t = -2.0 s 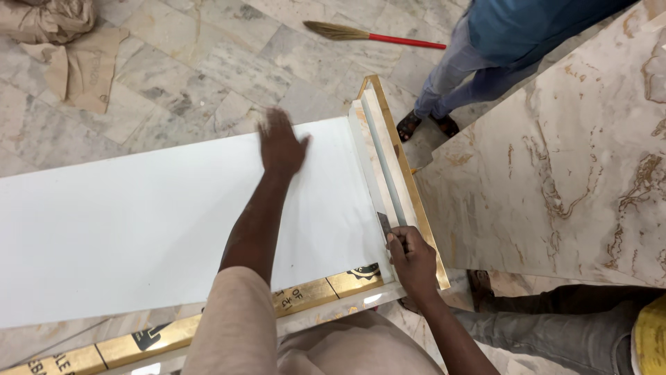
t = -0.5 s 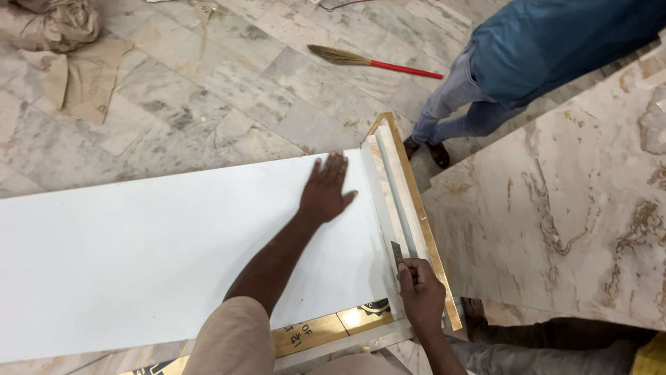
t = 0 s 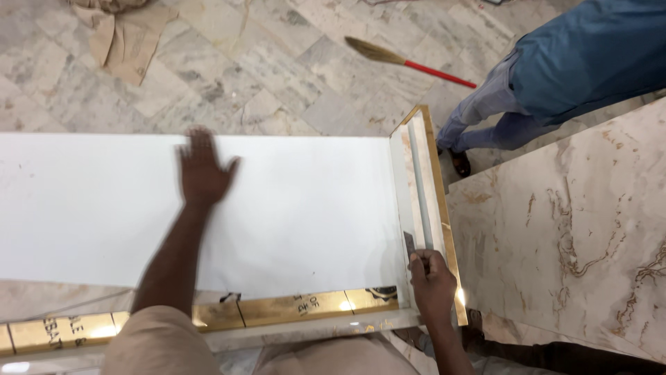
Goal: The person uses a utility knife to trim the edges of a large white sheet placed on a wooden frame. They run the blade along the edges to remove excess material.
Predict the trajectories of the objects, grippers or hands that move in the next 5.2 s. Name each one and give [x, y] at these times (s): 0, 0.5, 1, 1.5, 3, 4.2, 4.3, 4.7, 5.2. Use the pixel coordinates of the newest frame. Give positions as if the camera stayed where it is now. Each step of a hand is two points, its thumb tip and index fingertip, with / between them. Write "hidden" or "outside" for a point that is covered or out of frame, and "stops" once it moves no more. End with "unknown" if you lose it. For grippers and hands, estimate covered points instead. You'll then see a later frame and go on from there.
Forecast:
metal utility knife blade: [410, 245] [409, 246] [404, 250] [407, 246] [525, 249] [330, 171] [319, 173] [326, 184] [315, 171]
left hand: [238, 159]/[204, 130] [361, 291]/[376, 257] [113, 184]/[53, 183] [385, 266]/[395, 228] [361, 196]/[349, 184] [318, 208]/[303, 211] [314, 212]/[300, 218] [309, 211]/[300, 226] [307, 223]/[296, 243]
right hand: [413, 259]/[414, 257] [412, 257]/[413, 260] [410, 263]/[414, 263] [412, 257]/[412, 258] [533, 249]/[529, 251] [334, 162]/[330, 162] [326, 164]/[322, 164] [324, 172]/[321, 175] [317, 161]/[318, 162]

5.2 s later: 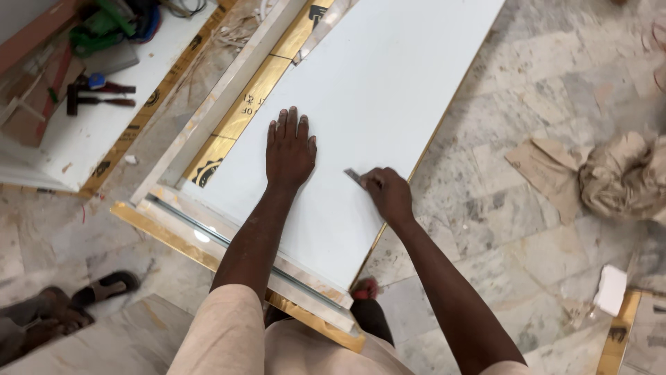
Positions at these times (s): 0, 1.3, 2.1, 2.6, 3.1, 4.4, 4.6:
metal utility knife blade: [355, 177] [406, 173] [420, 129] [474, 49] [462, 17] [396, 61] outside
left hand: [313, 137]/[302, 116] [331, 177]/[303, 155] [419, 160]/[394, 137] [440, 102]/[417, 80] [438, 85]/[416, 69] [428, 65]/[405, 49] [427, 64]/[403, 47]
right hand: [363, 185]/[362, 186] [414, 178]/[413, 176] [437, 144]/[428, 133] [482, 57]/[483, 56] [472, 22]/[475, 23] [412, 63]/[415, 62] outside

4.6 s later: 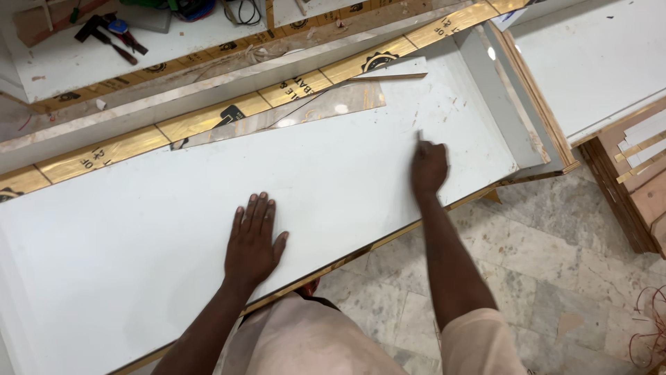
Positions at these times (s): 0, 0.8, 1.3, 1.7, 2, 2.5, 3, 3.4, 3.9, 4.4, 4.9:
metal utility knife blade: [419, 139] [263, 196] [262, 155] [224, 159] [190, 190] [278, 166] [255, 197] [324, 175] [378, 184] [425, 184] [404, 185]
left hand: [286, 232]/[271, 201] [266, 213]/[251, 185] [238, 226]/[225, 201] [210, 228]/[194, 206] [201, 229]/[184, 207] [167, 250]/[151, 229] [172, 250]/[157, 229] [183, 249]/[165, 225] [216, 248]/[196, 216] [312, 212]/[290, 178] [379, 197]/[359, 164]
right hand: [414, 145]/[413, 144] [275, 197]/[274, 193] [270, 168]/[275, 167] [235, 171]/[240, 169] [208, 207]/[202, 199] [280, 179]/[278, 174] [261, 213]/[260, 203] [319, 190]/[319, 185] [373, 195]/[372, 189] [417, 200]/[417, 196] [412, 205]/[413, 196]

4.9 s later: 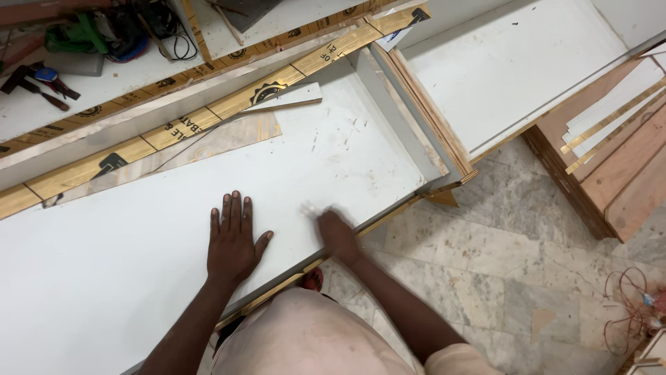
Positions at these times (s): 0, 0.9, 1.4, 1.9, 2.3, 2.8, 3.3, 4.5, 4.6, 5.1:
metal utility knife blade: [311, 211] [332, 138] [274, 160] [331, 114] [380, 123] [389, 153] [407, 177] [412, 185] [419, 177] [419, 179]
left hand: [270, 232]/[246, 199] [256, 215]/[232, 193] [257, 214]/[232, 192] [258, 213]/[234, 192] [258, 212]/[234, 189] [259, 212]/[236, 188] [260, 214]/[236, 191] [259, 211]/[236, 188] [259, 211]/[235, 189] [270, 215]/[247, 189]
right hand: [322, 232]/[322, 223] [336, 153]/[333, 148] [291, 165]/[289, 160] [333, 127]/[340, 125] [372, 138]/[378, 136] [385, 166]/[389, 166] [404, 193]/[401, 185] [419, 192]/[418, 186] stops

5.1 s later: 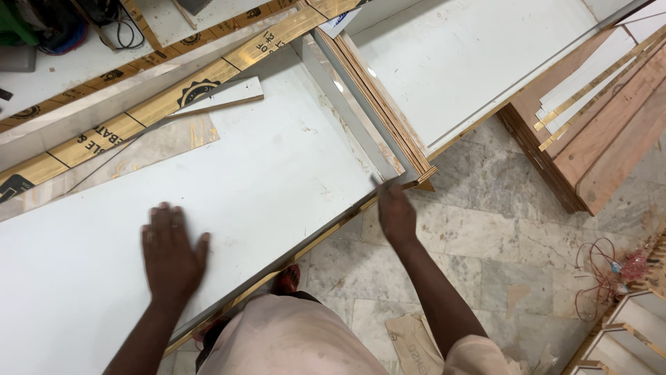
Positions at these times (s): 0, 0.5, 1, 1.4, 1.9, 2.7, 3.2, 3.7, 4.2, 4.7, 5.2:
metal utility knife blade: [376, 181] [360, 190] [369, 186] [357, 195] [366, 185] [368, 188] [374, 177] [337, 220] [363, 243] hidden hidden
left hand: [208, 236]/[178, 210] [285, 232]/[272, 198] [284, 232]/[272, 199] [282, 230]/[270, 197] [283, 231]/[271, 199] [283, 232]/[272, 200] [282, 230]/[271, 199] [279, 230]/[270, 200] [279, 234]/[270, 204] [279, 232]/[272, 203] [302, 258]/[306, 241]
right hand: [378, 199]/[376, 188] [361, 211]/[362, 206] [369, 204]/[366, 193] [368, 202]/[370, 199] [369, 201]/[366, 191] [377, 200]/[376, 191] [378, 191]/[380, 178] [349, 229]/[340, 215] [354, 239]/[357, 234] [316, 228]/[354, 214] [318, 227]/[351, 210]

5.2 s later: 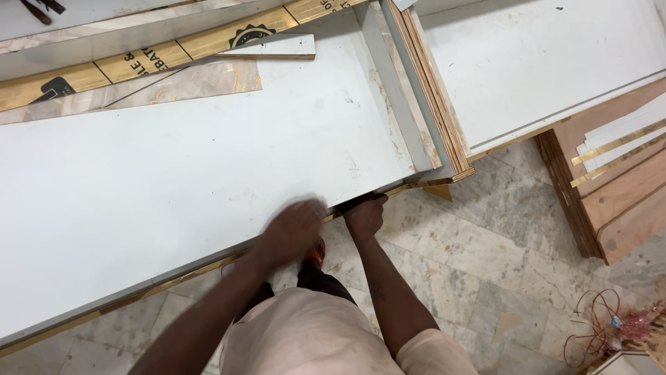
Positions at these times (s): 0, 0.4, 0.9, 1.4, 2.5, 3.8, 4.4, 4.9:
metal utility knife blade: hidden hidden [348, 205] hidden [377, 229] [387, 180] [386, 178] [365, 187]
left hand: [316, 229]/[323, 213] [323, 234]/[318, 214] [320, 235]/[321, 211] [345, 223]/[337, 207] [369, 221]/[369, 228] [371, 181]/[382, 174] [369, 180]/[380, 173] [338, 190]/[359, 180]
right hand: [335, 205]/[371, 195] [357, 198]/[363, 196] [364, 197]/[366, 196] [362, 193]/[363, 202] [377, 235]/[380, 227] [390, 188]/[394, 193] [388, 188]/[391, 191] [369, 196]/[373, 201]

